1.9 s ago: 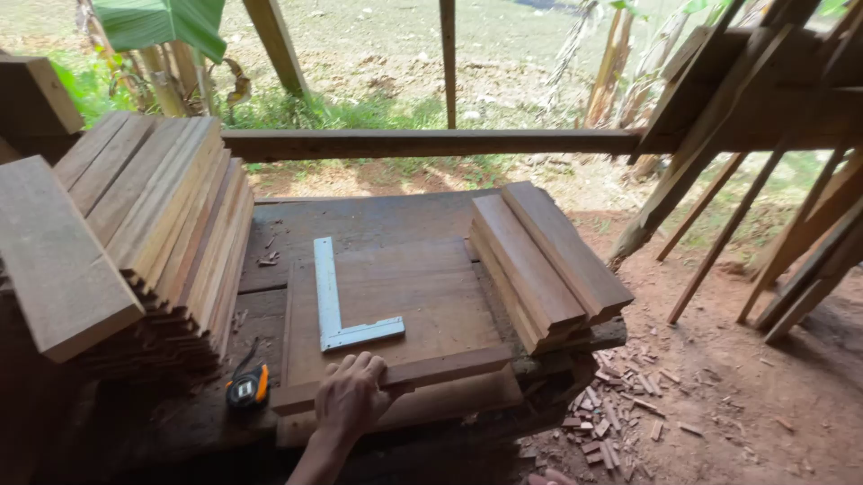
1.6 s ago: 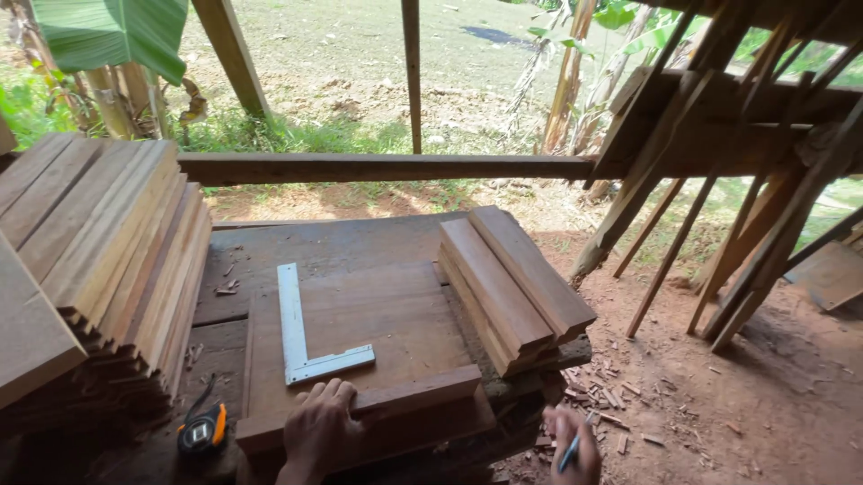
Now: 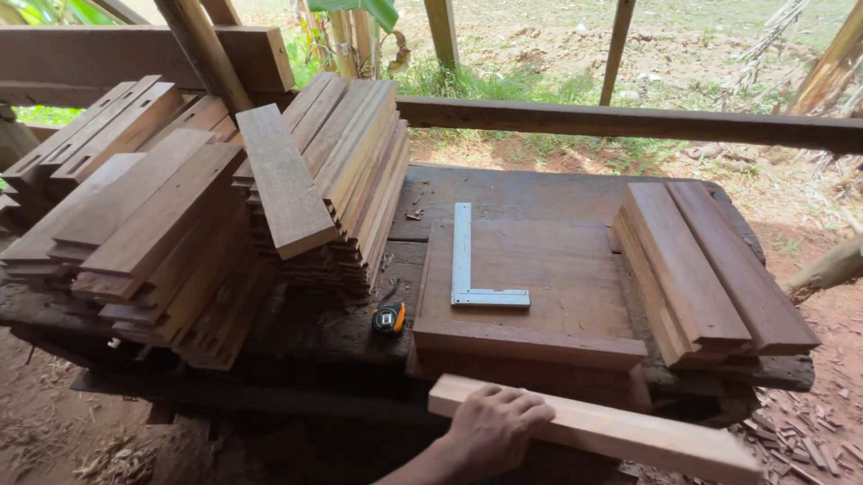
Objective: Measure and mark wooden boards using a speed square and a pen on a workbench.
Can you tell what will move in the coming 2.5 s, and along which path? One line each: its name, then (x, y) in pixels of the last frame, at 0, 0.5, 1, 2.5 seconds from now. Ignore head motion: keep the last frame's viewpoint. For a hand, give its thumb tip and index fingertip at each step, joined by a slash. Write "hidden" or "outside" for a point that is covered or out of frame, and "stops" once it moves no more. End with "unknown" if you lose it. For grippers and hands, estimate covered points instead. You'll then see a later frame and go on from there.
black and silver pen: hidden (678, 480) (653, 374) (653, 396)
pinkish wooden board: (593, 430) (529, 382) (522, 362) (520, 356)
left hand: (532, 423)/(547, 411) (497, 379)/(507, 366) (439, 375)/(397, 324) (442, 367)/(411, 323)

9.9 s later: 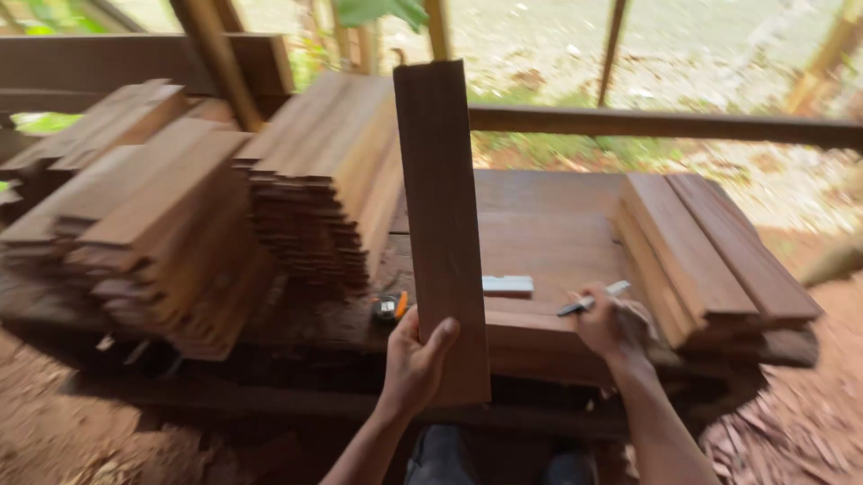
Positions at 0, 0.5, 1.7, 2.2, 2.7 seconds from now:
black and silver pen: (593, 299) (749, 433) (683, 418) (686, 413) (689, 407)
tan wooden board: (442, 232) (572, 382) (542, 372) (543, 370) (554, 370)
left hand: (450, 324)/(451, 317) (492, 386)/(485, 364) (437, 372)/(418, 352) (441, 375)/(414, 339) (441, 372)/(416, 339)
right hand: (577, 303)/(591, 303) (744, 407)/(736, 378) (649, 408)/(663, 390) unknown

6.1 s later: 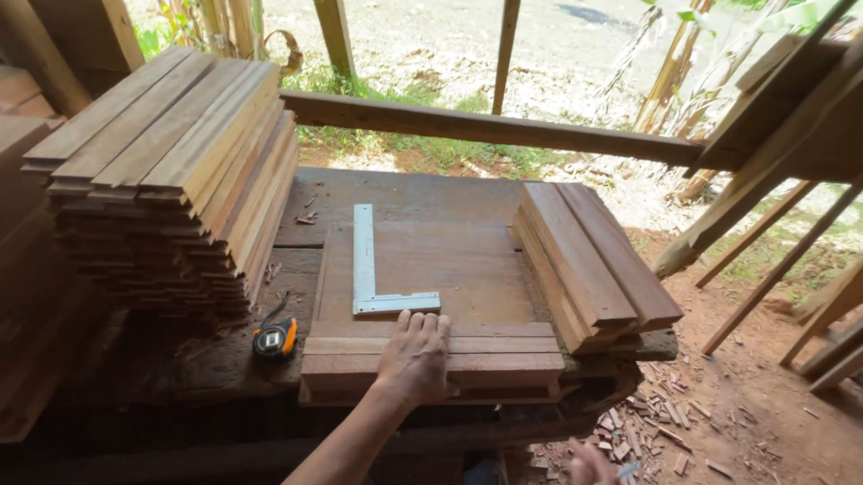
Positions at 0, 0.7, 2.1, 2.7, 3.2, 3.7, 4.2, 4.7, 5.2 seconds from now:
silver metal try square: (364, 273) (371, 278) (549, 373) (545, 369) (539, 365) (550, 366) (555, 364) (485, 334) (393, 249)
black and silver pen: hidden (404, 294) (602, 456) (599, 459) (588, 453) (596, 465) (607, 462) (562, 437) (524, 416)
left hand: (457, 395)/(439, 316) (459, 397)/(441, 328) (434, 308)/(445, 310) (436, 310)/(446, 313) (440, 311)/(447, 314) (455, 323)/(451, 319) (451, 322)/(437, 311) (453, 420)/(467, 374) (397, 303)/(408, 276)

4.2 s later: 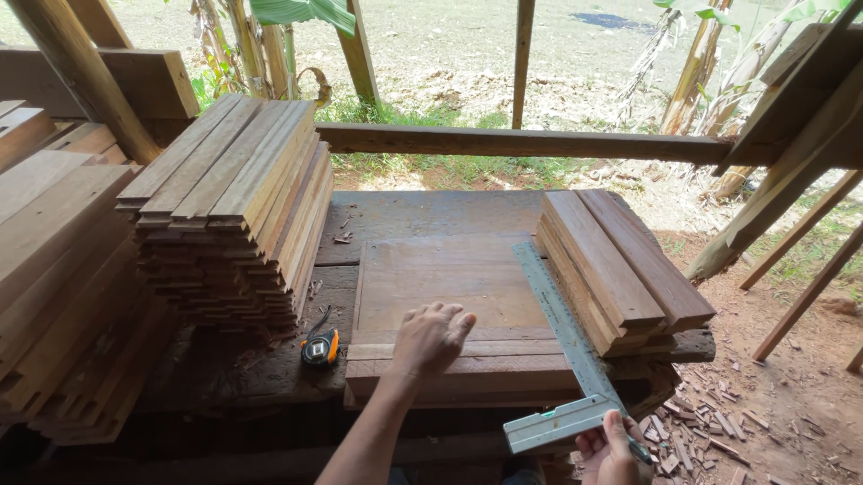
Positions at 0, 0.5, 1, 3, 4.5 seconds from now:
silver metal try square: (578, 354) (505, 325) (413, 250) (439, 278) (439, 278)
black and silver pen: (636, 449) (587, 421) (548, 404) (568, 405) (516, 318)
left hand: (471, 316)/(458, 307) (476, 405)/(487, 361) (419, 301)/(428, 274) (451, 390)/(430, 321) (441, 371)/(425, 320)
right hand: (618, 416)/(609, 414) (576, 420)/(557, 415) (524, 395)/(527, 377) (553, 401)/(548, 410) (483, 324)/(482, 329)

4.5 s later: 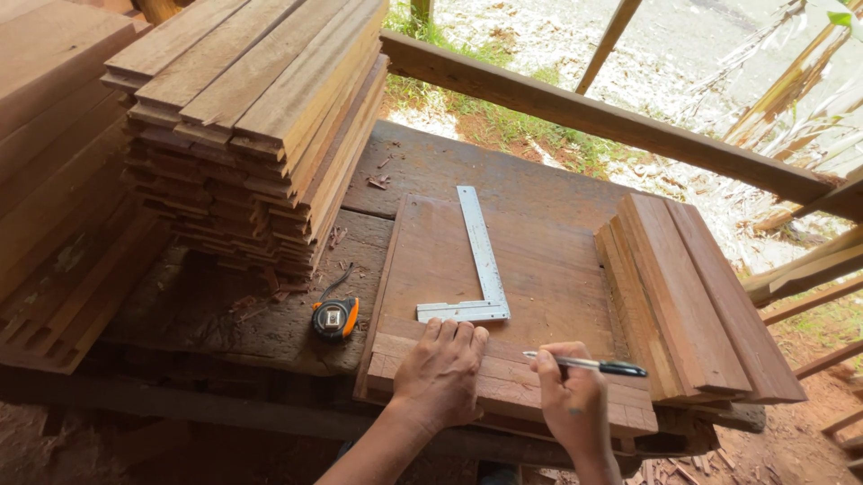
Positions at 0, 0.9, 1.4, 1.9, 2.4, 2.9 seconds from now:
black and silver pen: (587, 364) (613, 364) (589, 369) (582, 369) (602, 369) (585, 384)
right hand: (542, 356)/(538, 361) (569, 355)/(564, 358) (553, 362)/(547, 353) (547, 361)/(545, 351) (559, 364)/(552, 366) (549, 380)/(545, 373)

